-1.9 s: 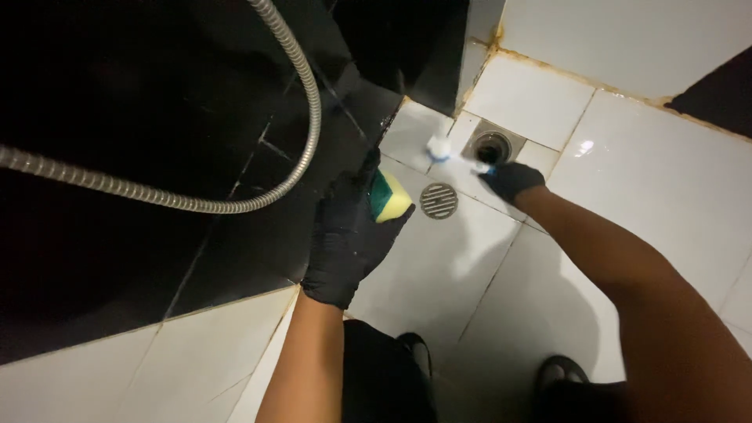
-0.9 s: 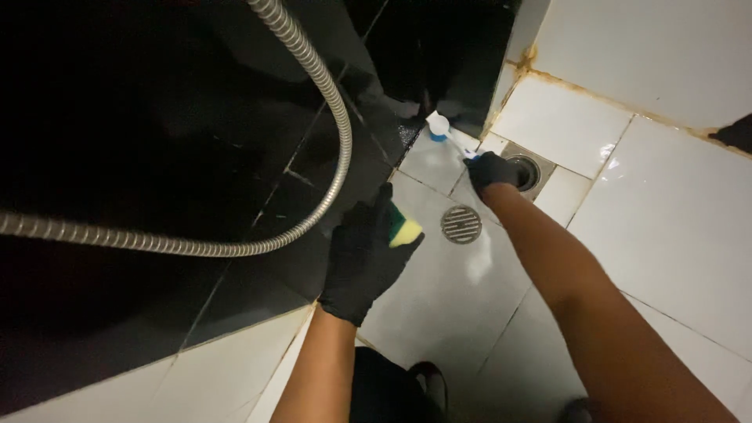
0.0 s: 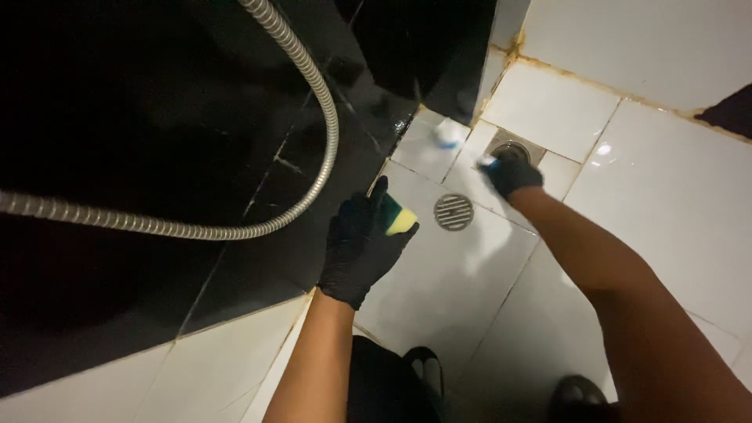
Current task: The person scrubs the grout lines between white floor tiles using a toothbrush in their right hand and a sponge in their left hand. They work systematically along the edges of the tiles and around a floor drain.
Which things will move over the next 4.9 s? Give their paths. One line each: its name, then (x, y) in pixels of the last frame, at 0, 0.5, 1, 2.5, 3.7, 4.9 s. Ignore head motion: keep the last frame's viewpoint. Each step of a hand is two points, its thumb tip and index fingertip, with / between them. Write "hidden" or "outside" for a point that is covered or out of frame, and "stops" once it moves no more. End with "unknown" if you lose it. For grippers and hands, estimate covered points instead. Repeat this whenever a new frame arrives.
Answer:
white and blue scrub brush: (468, 150) (468, 179) (460, 184) (513, 180) (549, 153) (590, 130)
yellow and green sponge: (397, 216) (405, 215) (415, 209) (432, 209) (436, 204) (431, 211)
round slotted metal drain cover: (454, 211) (454, 211) (454, 211) (489, 157) (495, 156) (495, 156)
left hand: (419, 226)/(392, 187) (426, 230)/(394, 180) (428, 222)/(399, 167) (447, 225)/(421, 166) (448, 217)/(428, 171) (449, 224)/(426, 182)
right hand: (481, 170)/(488, 173) (485, 194)/(504, 198) (480, 198)/(497, 199) (528, 200)/(550, 207) (571, 173)/(583, 180) (600, 153)/(608, 170)

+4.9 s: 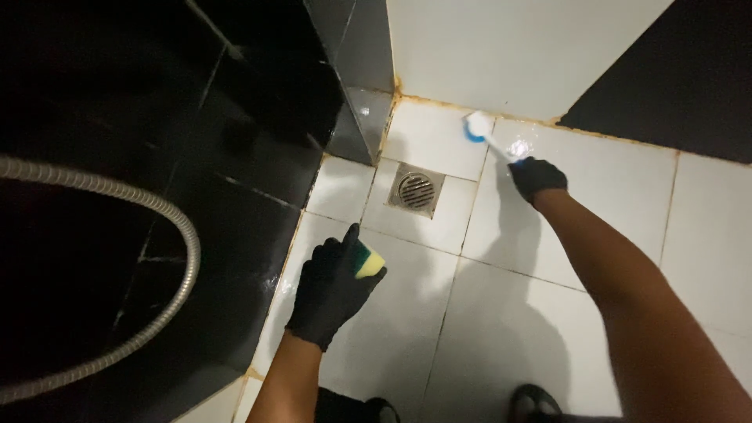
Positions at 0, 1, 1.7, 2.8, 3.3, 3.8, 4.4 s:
white and blue scrub brush: (496, 146) (402, 139) (497, 185) (506, 220) (543, 214) (575, 201) (642, 177)
yellow and green sponge: (367, 261) (375, 260) (385, 268) (392, 264) (393, 270) (383, 277) (382, 284)
left hand: (387, 270)/(355, 233) (384, 273)/(362, 227) (397, 280)/(375, 233) (405, 278)/(381, 230) (405, 286)/(381, 232) (396, 291)/(375, 236) (391, 296)/(375, 237)
right hand: (509, 165)/(522, 177) (413, 162)/(418, 170) (513, 207)/(526, 214) (524, 234)/(540, 231) (565, 237)/(573, 242) (583, 231)/(587, 237) (629, 196)/(629, 206)

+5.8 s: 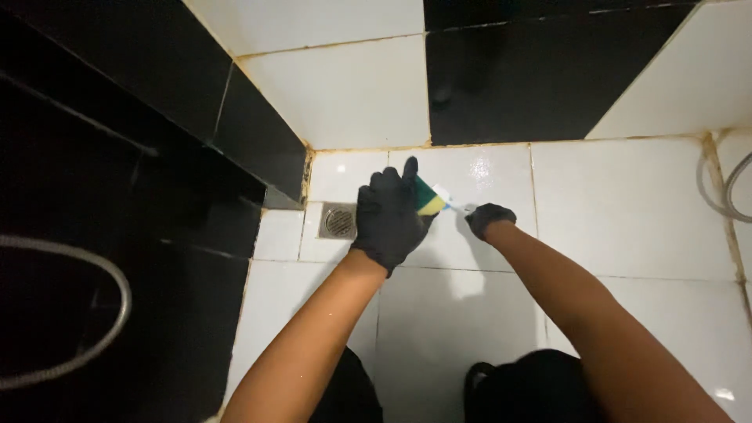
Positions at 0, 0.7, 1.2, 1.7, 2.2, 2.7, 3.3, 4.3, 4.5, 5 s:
white and blue scrub brush: (455, 207) (494, 176) (425, 171) (521, 177) (423, 190) (546, 196) (419, 207) (440, 247) (443, 247) (427, 242)
yellow and green sponge: (428, 199) (373, 216) (353, 222) (369, 220) stops
left hand: (436, 206)/(413, 154) (378, 227)/(361, 188) (359, 229)/(343, 191) (371, 229)/(358, 193) (367, 231)/(353, 197) (366, 229)/(352, 195) (364, 231)/(351, 199) (370, 232)/(360, 198) (363, 231)/(349, 200) (365, 230)/(354, 200)
right hand: (477, 217)/(488, 223) (494, 207)/(496, 213) (440, 189)/(442, 198) (524, 203)/(526, 213) (439, 201)/(445, 209) (530, 227)/(536, 229) (430, 234)/(439, 233) (464, 257)/(473, 255) (460, 250)/(476, 249) (444, 248)/(455, 241)

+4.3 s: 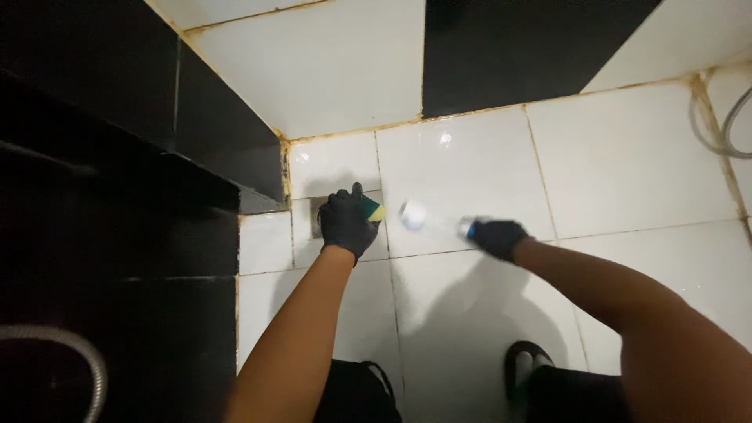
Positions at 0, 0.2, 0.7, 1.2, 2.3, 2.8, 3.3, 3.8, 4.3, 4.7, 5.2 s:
white and blue scrub brush: (443, 223) (446, 223) (429, 220) (434, 180) (510, 167) (532, 173) (545, 179) (566, 197) (577, 211) (590, 217) (590, 250)
yellow and green sponge: (371, 209) (361, 211) (364, 207) (361, 215) (370, 218) (370, 217) (373, 219) (374, 222) (381, 225) stops
left hand: (372, 219)/(355, 184) (364, 219)/(343, 188) (365, 217)/(347, 187) (363, 222)/(347, 191) (373, 230)/(358, 194) (371, 228)/(357, 197) (375, 228)/(361, 194) (376, 229)/(363, 197) (383, 232)/(366, 199) stops
right hand: (471, 230)/(477, 226) (467, 223)/(478, 219) (450, 224)/(457, 215) (447, 190)/(456, 186) (523, 189)/(538, 192) (544, 194)/(559, 201) (553, 200)/(568, 207) (583, 218)/(597, 230) (601, 237)/(607, 235) (613, 243)/(623, 251) (620, 275)/(637, 282)

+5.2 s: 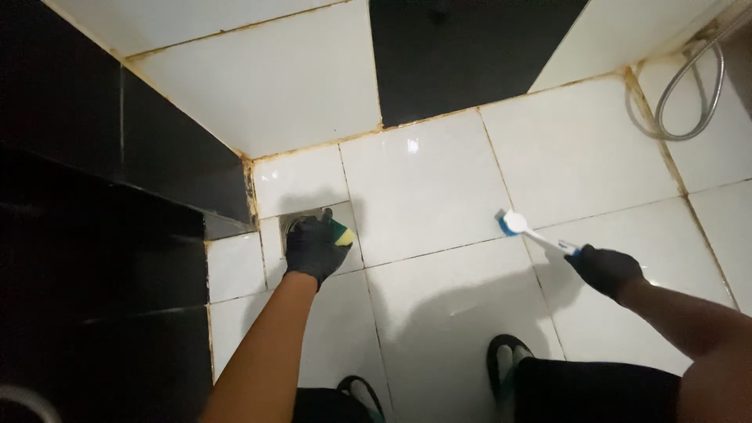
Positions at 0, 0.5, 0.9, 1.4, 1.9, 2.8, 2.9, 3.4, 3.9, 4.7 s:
white and blue scrub brush: (543, 239) (522, 201) (482, 141) (495, 176) (522, 232) (463, 144) (462, 154) (441, 252) (439, 184) (486, 163)
yellow and green sponge: (341, 234) (341, 235) (325, 242) (336, 240) (330, 245) (307, 257) (310, 251) (319, 245) (316, 248) (313, 249)
left hand: (347, 241)/(325, 213) (347, 236)/(327, 205) (331, 249)/(313, 214) (340, 251)/(326, 214) (335, 255)/(326, 242) (317, 264)/(303, 248) (319, 260)/(304, 229) (326, 254)/(311, 223) (322, 258)/(310, 232) (322, 257)/(305, 234)
right hand: (571, 259)/(588, 264) (540, 223)/(555, 235) (491, 162)/(503, 172) (509, 199)/(518, 206) (544, 268)/(549, 268) (474, 178)/(480, 181) (474, 184)/(482, 192) (472, 268)/(480, 248) (461, 210)/(464, 209) (495, 185)/(505, 196)

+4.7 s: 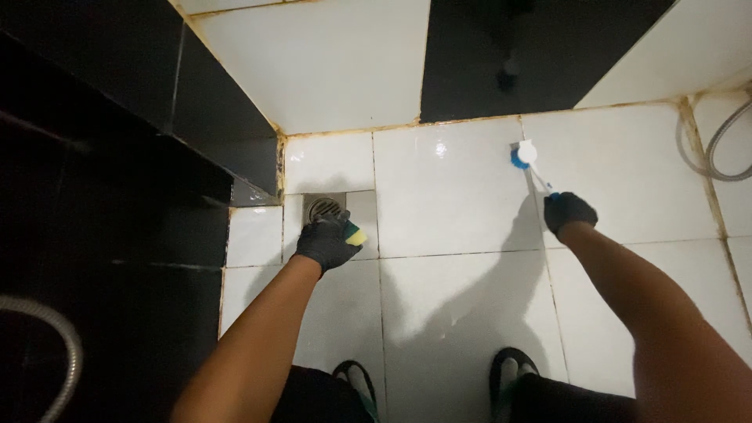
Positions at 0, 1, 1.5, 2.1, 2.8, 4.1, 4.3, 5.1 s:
white and blue scrub brush: (539, 176) (523, 187) (451, 217) (483, 202) (562, 185) (467, 248) (447, 264) (486, 258)
yellow and green sponge: (354, 234) (359, 231) (360, 229) (361, 231) (363, 231) (371, 234) stops
left hand: (364, 243)/(347, 217) (369, 241)/(354, 216) (365, 239)/(350, 214) (366, 241)/(354, 213) (367, 244)/(354, 212) (375, 243)/(362, 211) stops
right hand: (545, 201)/(552, 214) (529, 211)/(539, 223) (473, 236)/(476, 232) (499, 221)/(506, 230) (566, 202)/(578, 218) (483, 266)/(495, 266) (472, 282)/(485, 274) (508, 280)/(527, 274)

